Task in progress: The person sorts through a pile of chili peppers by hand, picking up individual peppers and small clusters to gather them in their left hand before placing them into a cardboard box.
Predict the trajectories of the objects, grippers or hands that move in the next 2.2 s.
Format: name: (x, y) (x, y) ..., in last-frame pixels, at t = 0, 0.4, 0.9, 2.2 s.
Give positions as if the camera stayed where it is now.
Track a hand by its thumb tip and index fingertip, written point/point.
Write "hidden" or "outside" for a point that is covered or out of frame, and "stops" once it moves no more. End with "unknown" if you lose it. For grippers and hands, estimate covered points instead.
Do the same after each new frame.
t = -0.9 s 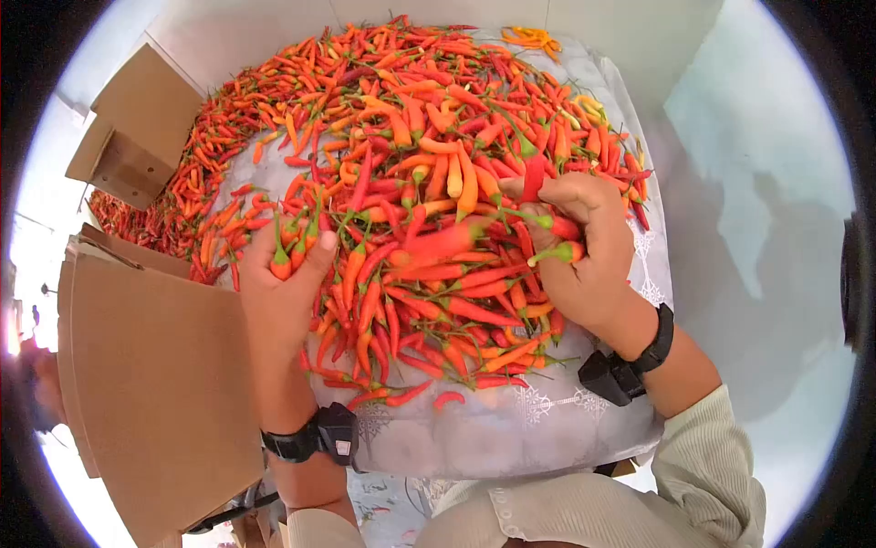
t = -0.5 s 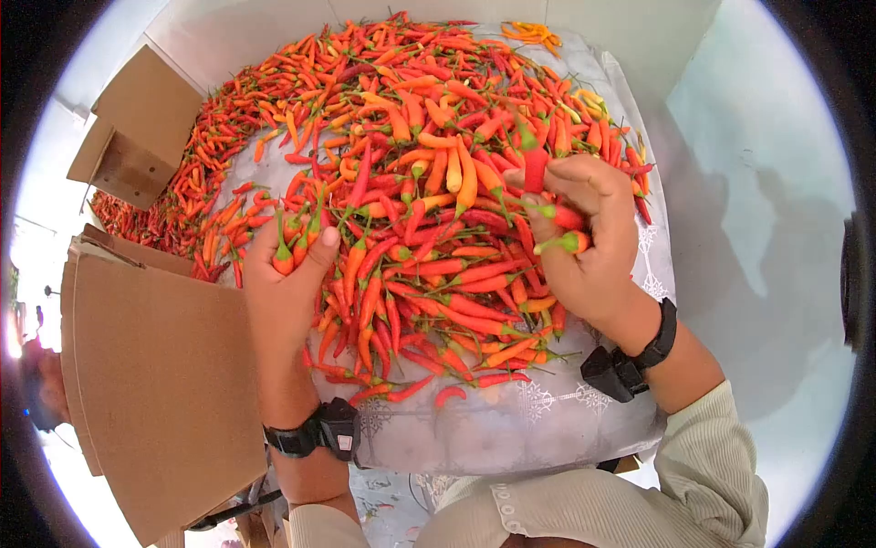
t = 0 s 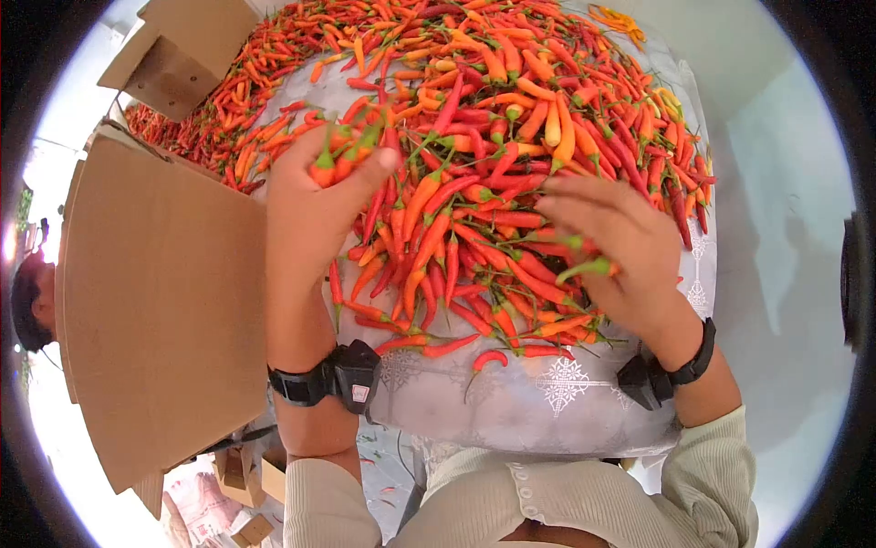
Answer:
bunch of orange-red chili peppers: (342, 158) (398, 196) (366, 165) (373, 175)
small bunch of red and orange chili peppers: (589, 256) (560, 251) (568, 254) (595, 223)
left hand: (392, 157)/(375, 146) (436, 221)/(423, 195) (403, 160)/(393, 149) (424, 168)/(403, 147)
right hand: (573, 235)/(551, 203) (565, 243)/(534, 212) (561, 245)/(536, 218) (564, 217)/(565, 191)

